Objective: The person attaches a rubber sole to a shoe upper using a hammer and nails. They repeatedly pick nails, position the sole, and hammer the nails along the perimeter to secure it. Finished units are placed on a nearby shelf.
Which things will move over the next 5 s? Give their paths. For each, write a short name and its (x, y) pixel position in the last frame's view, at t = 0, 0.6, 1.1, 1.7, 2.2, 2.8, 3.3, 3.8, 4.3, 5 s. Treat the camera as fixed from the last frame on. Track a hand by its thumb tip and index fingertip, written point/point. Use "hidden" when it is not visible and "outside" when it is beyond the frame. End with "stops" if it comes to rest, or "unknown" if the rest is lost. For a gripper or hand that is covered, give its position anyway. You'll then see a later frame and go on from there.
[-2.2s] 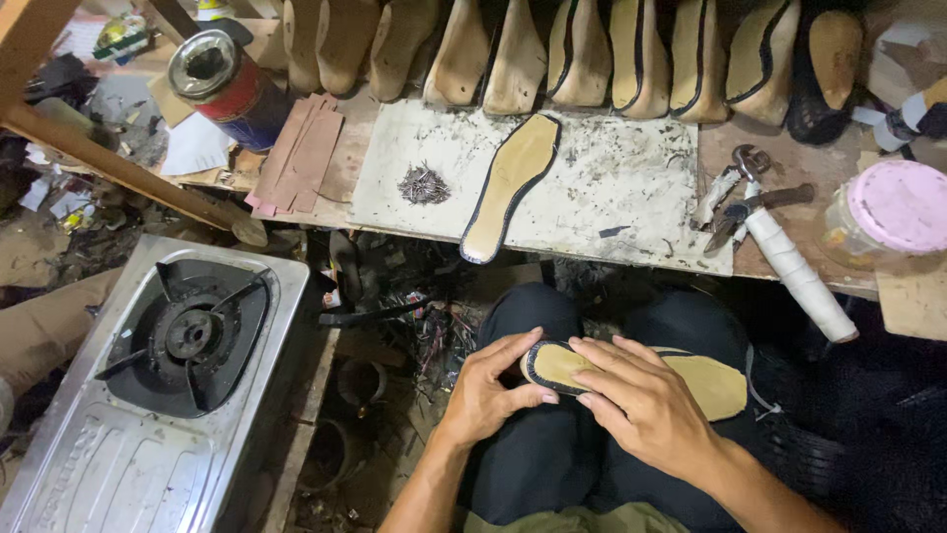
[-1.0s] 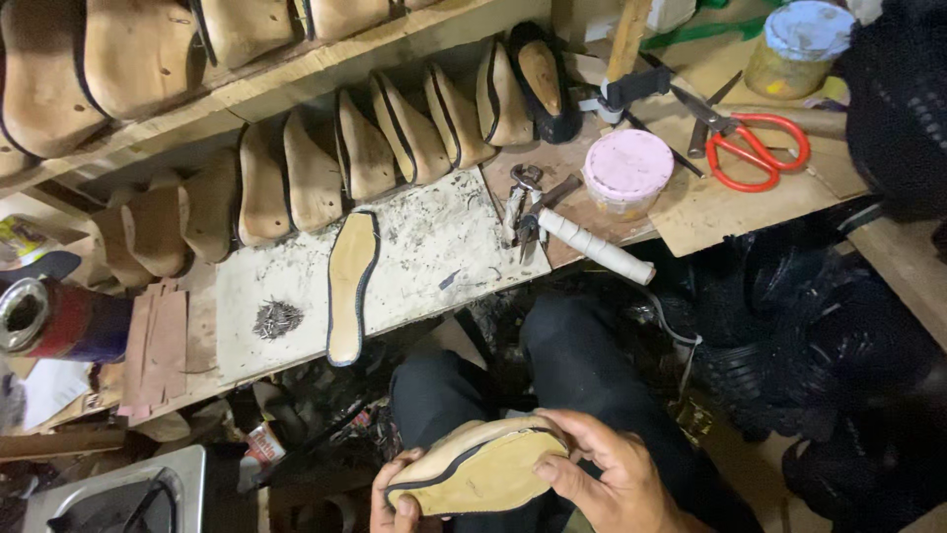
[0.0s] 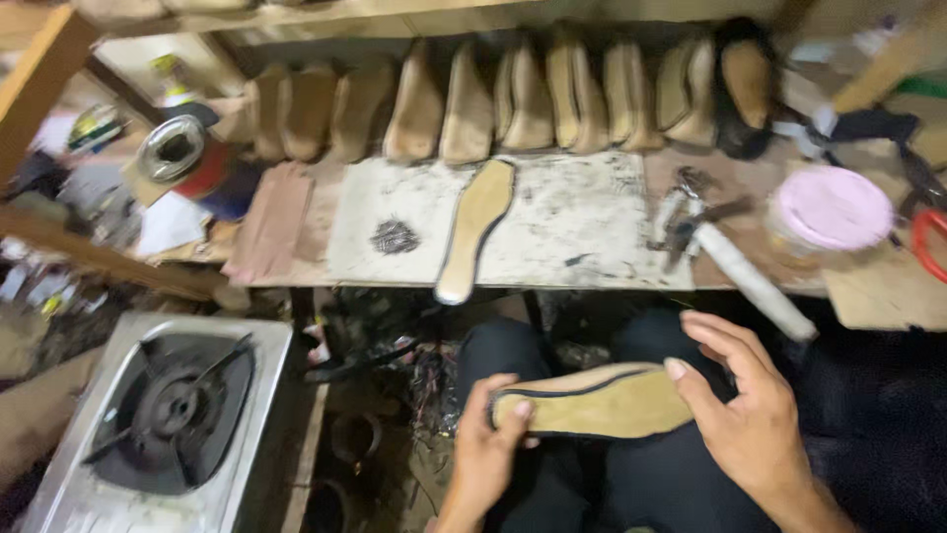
wooden shoe last with black-edged tan insole: (595, 403) (581, 389) (583, 388) (590, 388) (633, 375) (626, 371) (620, 374) (636, 379) (602, 391) (605, 388)
hammer with white wrapped handle: (734, 266) (734, 266) (734, 266) (734, 266) (734, 266) (734, 266) (734, 266) (734, 266) (734, 266) (619, 418)
left hand: (524, 405)/(517, 383) (538, 386)/(528, 366) (541, 381)/(530, 362) (541, 380)/(532, 361) (536, 381)/(529, 364) (530, 389)/(524, 364) (521, 394)/(517, 363) (529, 396)/(531, 379) (535, 381)/(524, 360) (536, 384)/(526, 359)
right hand: (673, 370)/(685, 332) (401, 209)/(403, 201) (401, 221)/(415, 217) (422, 230)/(419, 216) (525, 380)/(515, 366) (511, 380)/(507, 367) (504, 390)/(500, 383) (509, 393)/(505, 389) (623, 295)/(630, 278) (635, 440)/(627, 428)

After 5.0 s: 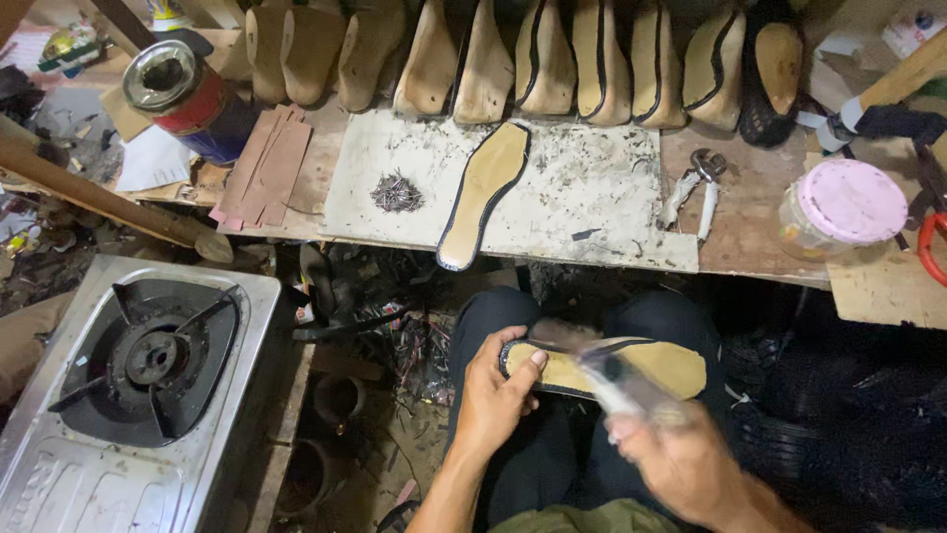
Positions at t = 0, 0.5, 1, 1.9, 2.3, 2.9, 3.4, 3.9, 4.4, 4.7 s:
wooden shoe last with black-edged tan insole: (607, 367) (615, 364) (615, 366) (606, 364) (610, 368) (606, 369) (616, 374) (589, 392) (606, 437) (594, 478)
hammer with white wrapped handle: (618, 397) (600, 406) (544, 365) (585, 396) (569, 406) (654, 460) (596, 389) (719, 245) (725, 252) (725, 252)
left hand: (538, 358)/(528, 333) (533, 363)/(527, 336) (524, 360)/(519, 324) (533, 357)/(524, 327) (531, 364)/(529, 328) (532, 363)/(526, 332) (534, 366)/(524, 334) (508, 402)/(501, 373) (548, 472)/(536, 418) (584, 465)/(568, 398)
right hand: (633, 419)/(625, 407) (595, 433)/(587, 386) (534, 392)/(537, 330) (575, 420)/(576, 379) (574, 440)/(573, 399) (595, 455)/(596, 410) (595, 413)/(597, 373) (720, 282)/(725, 246) (634, 441)/(655, 385) (599, 477)/(613, 414)

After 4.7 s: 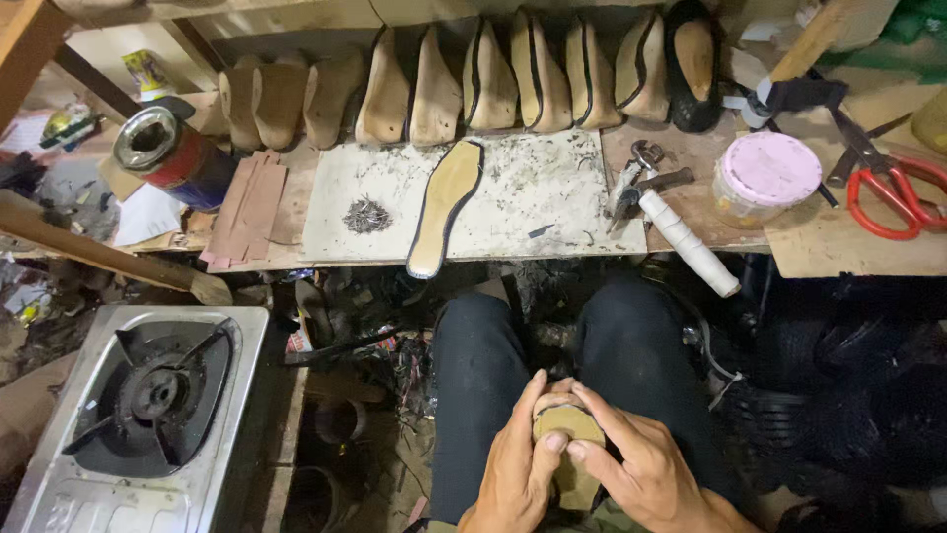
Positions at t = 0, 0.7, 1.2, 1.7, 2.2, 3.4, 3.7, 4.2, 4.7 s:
wooden shoe last with black-edged tan insole: (570, 449) (551, 418) (544, 387) (540, 374) (545, 375) (569, 391) (589, 413) (595, 425) (589, 424)
left hand: (556, 436)/(538, 377) (530, 374)/(532, 351) (522, 355)/(523, 334) (522, 353)/(526, 332) (526, 349)/(531, 332) (559, 351)/(560, 333) (594, 358)/(582, 325) (600, 384)/(596, 354) (587, 382)/(590, 368)
right hand: (576, 448)/(582, 386) (564, 365)/(556, 329) (395, 198)/(394, 192) (383, 208)/(391, 198) (391, 201)/(398, 202) (571, 269)/(560, 265) (672, 371)/(659, 354) (627, 393)/(620, 386) (594, 383)/(604, 377)

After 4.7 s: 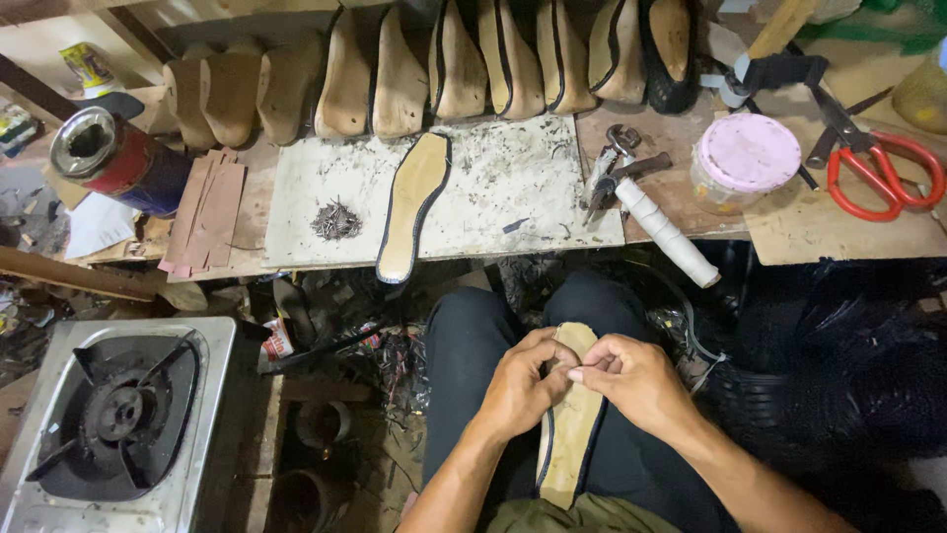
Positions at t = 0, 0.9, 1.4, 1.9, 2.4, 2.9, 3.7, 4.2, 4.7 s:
wooden shoe last with black-edged tan insole: (571, 417) (567, 418) (572, 419) (568, 417) (559, 394) (508, 366) outside outside outside
hammer with white wrapped handle: (651, 219) (636, 418) (642, 421) (675, 463) (664, 215) (656, 208) stops
left hand: (569, 375)/(571, 361) (565, 374)/(565, 367) (571, 379)/(569, 365) (575, 389)/(560, 349) (575, 372)/(554, 303) (498, 337)/(452, 284) (478, 349)/(480, 331) (479, 339)/(482, 328) (479, 339)/(484, 328)
right hand: (576, 374)/(587, 368) (635, 440)/(640, 412) (634, 456)/(637, 423) (633, 456)/(637, 437) (667, 255)/(668, 207) (595, 376)/(594, 323) (782, 95)/(893, 16) outside outside

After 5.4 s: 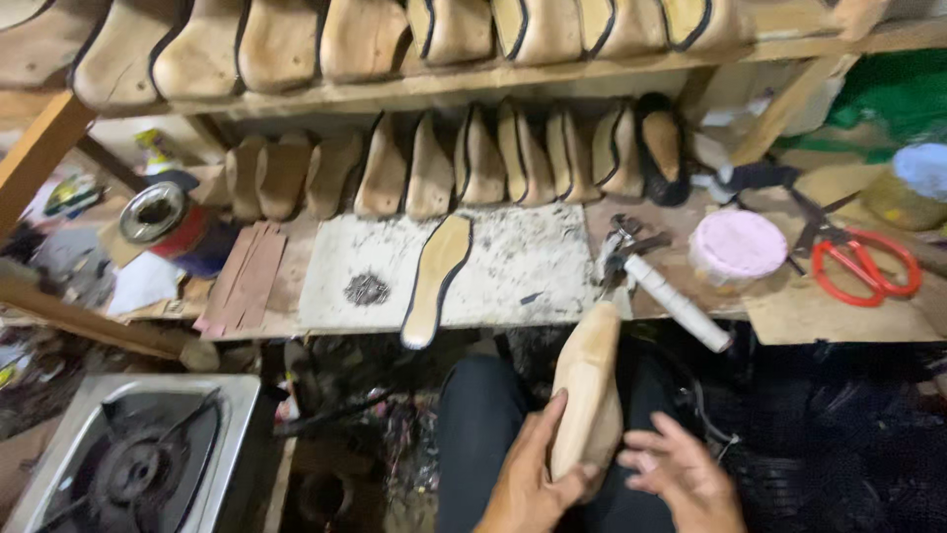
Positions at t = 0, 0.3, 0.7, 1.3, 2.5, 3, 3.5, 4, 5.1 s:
tan insole with black edging: (435, 278) (435, 278) (435, 277) (568, 430) (544, 412) (535, 443) (531, 502) (546, 463) (511, 412)
pale wooden shoe last: (586, 400) (568, 424) (554, 424) (563, 420) (562, 419) (536, 435) (509, 482) (533, 448) (546, 425)
left hand: (587, 474)/(572, 398) (498, 468)/(505, 416) (404, 336)/(416, 346) (509, 472)/(497, 444) (496, 474)/(471, 410) (491, 464)/(485, 440) (426, 513)/(431, 478) (453, 474)/(452, 446) (498, 416)/(492, 402)
right hand: (648, 458)/(652, 414) (649, 476)/(652, 439) (615, 489)/(612, 465) (564, 465)/(560, 440) (536, 450)/(524, 427) (575, 466)/(570, 423) (604, 508)/(607, 456) (625, 462)/(624, 432) (378, 268)/(386, 267)

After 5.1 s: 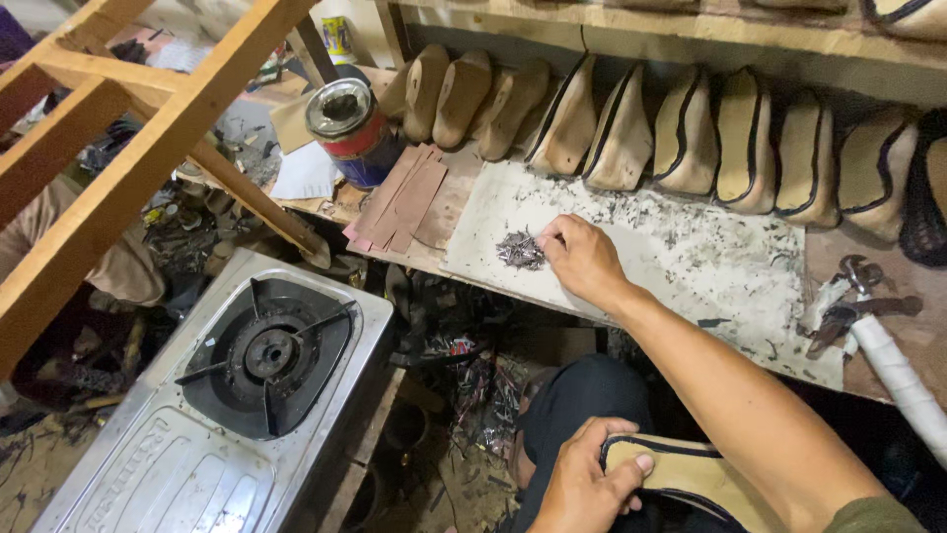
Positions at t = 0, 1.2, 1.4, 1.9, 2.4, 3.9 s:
hammer with white wrapped handle: (888, 363) (888, 363) (888, 363) (888, 363) (888, 363) (665, 501)
tan insole with black edging: (692, 477) (720, 495) (761, 485) (758, 477) (754, 479) (726, 487)
pale wooden shoe last: (692, 486) (716, 501) (757, 493) (758, 480) (754, 483) (726, 490)
left hand: (646, 458)/(636, 436) (652, 447)/(642, 429) (652, 446)/(641, 427) (647, 446)/(638, 426) (631, 445)/(636, 427) (636, 456)/(629, 421)
right hand: (539, 243)/(544, 243) (629, 440)/(633, 437) (626, 442)/(636, 437) (627, 443)/(631, 438) (610, 451)/(621, 443) outside/(687, 498)

